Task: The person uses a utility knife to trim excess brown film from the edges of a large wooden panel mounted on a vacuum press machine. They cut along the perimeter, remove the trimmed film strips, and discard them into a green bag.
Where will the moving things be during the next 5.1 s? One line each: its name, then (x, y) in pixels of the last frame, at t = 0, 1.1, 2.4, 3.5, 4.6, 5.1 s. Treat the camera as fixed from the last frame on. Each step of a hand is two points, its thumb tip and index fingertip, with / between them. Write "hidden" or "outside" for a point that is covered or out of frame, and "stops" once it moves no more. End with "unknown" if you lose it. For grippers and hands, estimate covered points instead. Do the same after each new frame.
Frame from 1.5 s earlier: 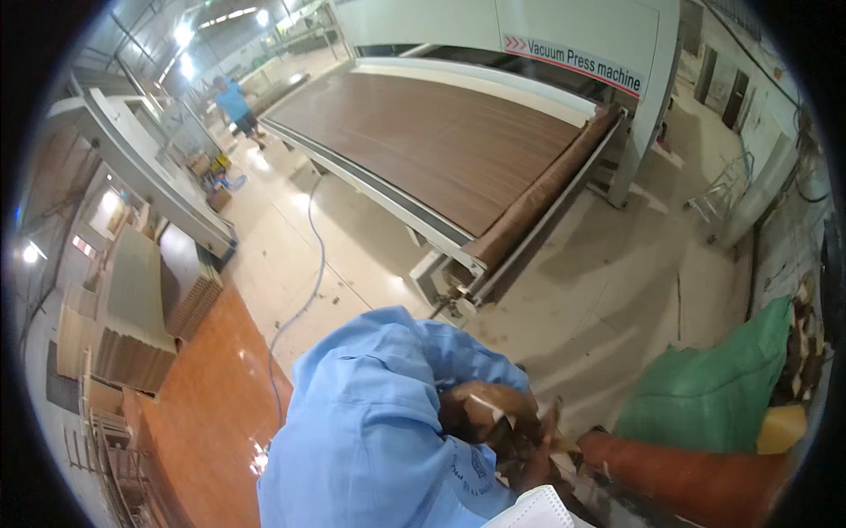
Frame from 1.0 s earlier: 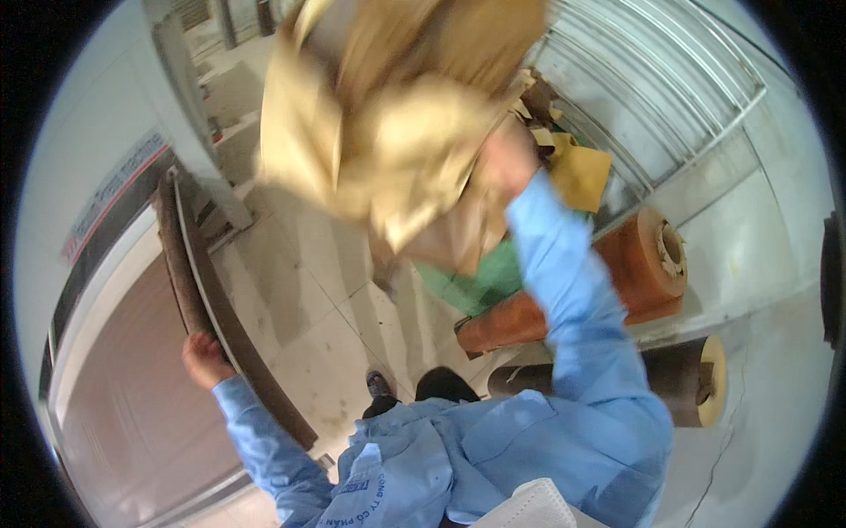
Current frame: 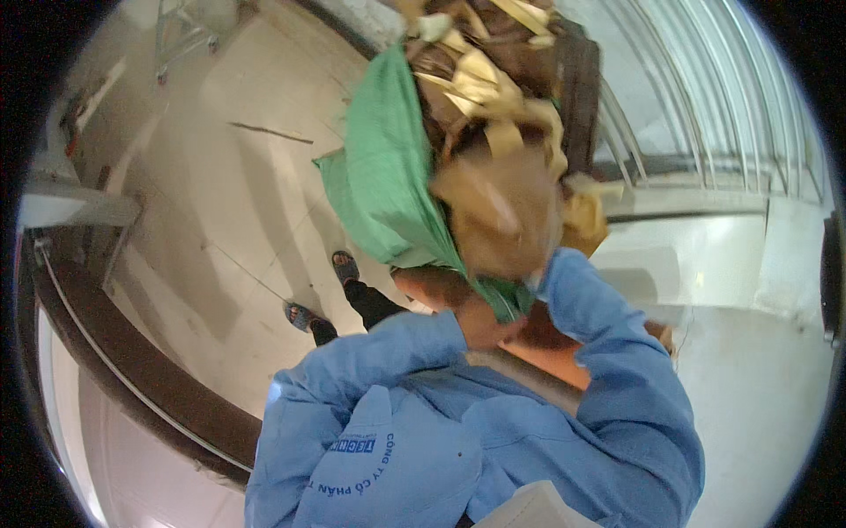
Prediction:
crumpled bundle of brown film scraps: (500, 198) (496, 106) hidden hidden hidden hidden
yellow utility knife: hidden hidden hidden hidden (237, 254) (157, 380)
brown wood-grain film strip: (119, 370) (119, 370) (174, 377) (174, 375) (178, 375) (180, 393)
left hand: (525, 321)/(521, 309) (442, 231)/(440, 229) (295, 502)/(295, 502) (289, 504)/(290, 504) (291, 510)/(298, 514) (291, 521)/(290, 521)
right hand: (495, 247)/(498, 212) (520, 47)/(493, 45) (248, 268)/(249, 261) (249, 280)/(250, 276) (238, 250)/(243, 247) (146, 373)/(159, 364)

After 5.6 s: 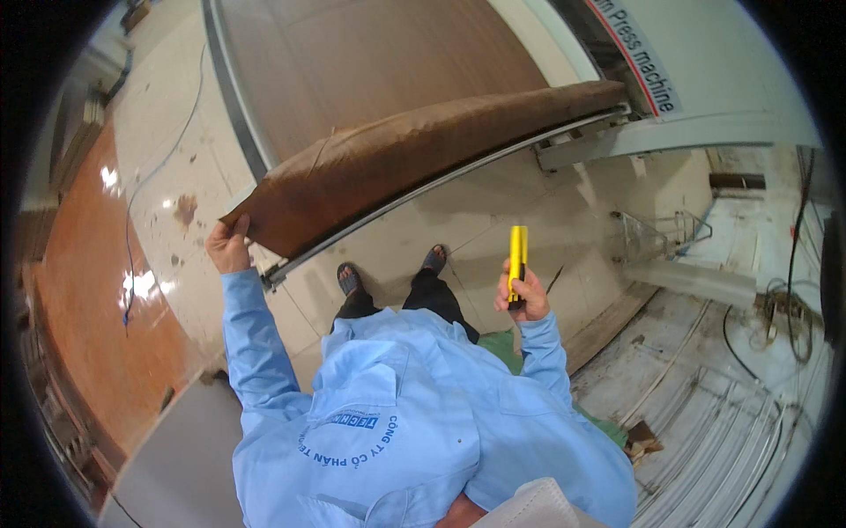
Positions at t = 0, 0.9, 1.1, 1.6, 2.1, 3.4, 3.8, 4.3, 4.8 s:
yellow utility knife: (517, 264) (346, 259) (464, 224) (540, 191) (560, 84) (567, 38) (577, 29) (394, 213) (325, 242)
brown wood-grain film strip: (423, 148) (391, 144) (400, 142) (455, 140) (511, 97) (496, 84) (461, 98) (395, 139) (376, 141)
left hand: (246, 216)/(242, 207) (246, 179)/(245, 173) (236, 170)/(238, 164) (342, 147)/(333, 154) (327, 165)/(330, 152) (292, 123)/(287, 116) (293, 117)/(278, 114) (266, 224)/(264, 225) (288, 201)/(281, 210)
right hand: (522, 278)/(510, 261) (361, 271)/(363, 251) (451, 237)/(454, 239) (529, 191)/(530, 199) (562, 89)/(557, 77) (557, 45)/(560, 42) (568, 37)/(564, 34) (414, 222)/(400, 202) (347, 248)/(317, 228)

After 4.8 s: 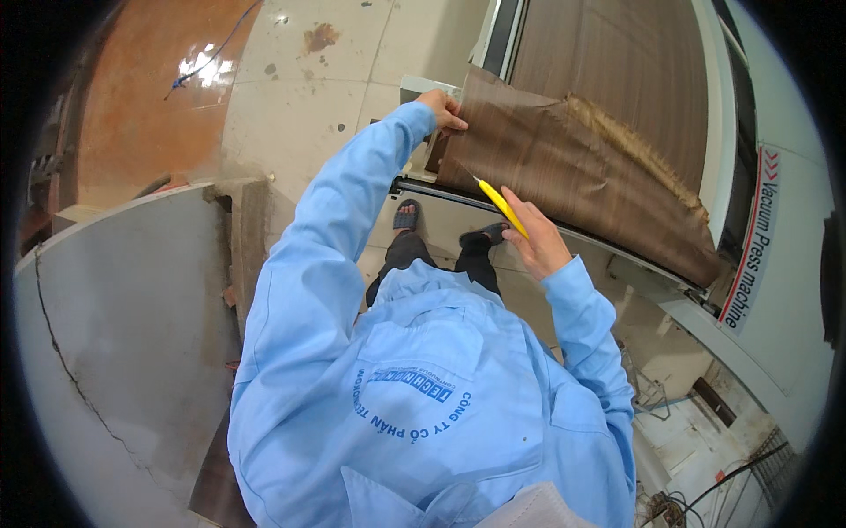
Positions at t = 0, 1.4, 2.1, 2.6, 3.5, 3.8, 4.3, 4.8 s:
yellow utility knife: (501, 207) (506, 176) (551, 186) (599, 209) (659, 246) (668, 251) (676, 254) (675, 254)
brown wood-grain film strip: (582, 165) (586, 165) (596, 165) (592, 170) (583, 175) (572, 178) (603, 186) (633, 190)
left hand: (465, 126)/(451, 126) (476, 127)/(459, 125) (459, 119)/(447, 119) (432, 110)/(424, 112) (378, 102)/(370, 104) (345, 93)/(335, 95) (461, 91)/(436, 82) (624, 202)/(603, 201)
right hand: (512, 230)/(509, 190) (527, 194)/(510, 169) (572, 201)/(552, 178) (616, 223)/(599, 203) (670, 258)/(659, 239) (678, 264)/(669, 246) (685, 264)/(677, 249) (684, 262)/(677, 248)

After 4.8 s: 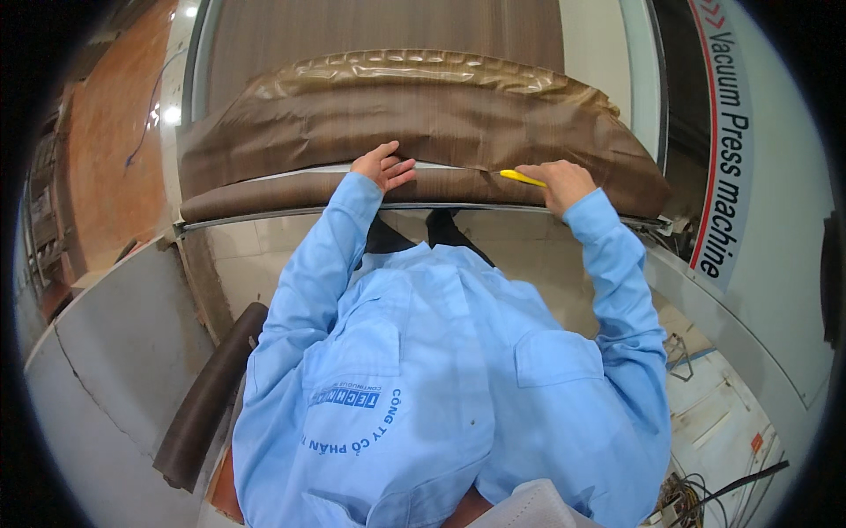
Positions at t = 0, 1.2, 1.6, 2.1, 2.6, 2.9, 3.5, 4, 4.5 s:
yellow utility knife: (524, 178) (580, 192) (624, 202) (656, 212) (681, 222) (673, 228) (583, 88) (460, 245) hidden
brown wood-grain film strip: (423, 116) (465, 119) (482, 118) (486, 116) (500, 92) (343, 87) (214, 304) (246, 276) (199, 319)
left hand: (393, 140)/(390, 147) (387, 137)/(380, 146) (378, 136)/(370, 145) (366, 127)/(364, 135) (287, 49)/(291, 47) (92, 197)/(102, 179) (175, 473)/(174, 463) (239, 420)/(229, 419) (164, 389)/(155, 385)
right hand: (548, 186)/(523, 167) (600, 212)/(586, 190) (638, 217)/(629, 200) (671, 231)/(662, 208) (684, 239)/(681, 220) (682, 228)/(667, 223) (581, 106)/(575, 85) (468, 264)/(467, 250) (464, 286)/(468, 270)

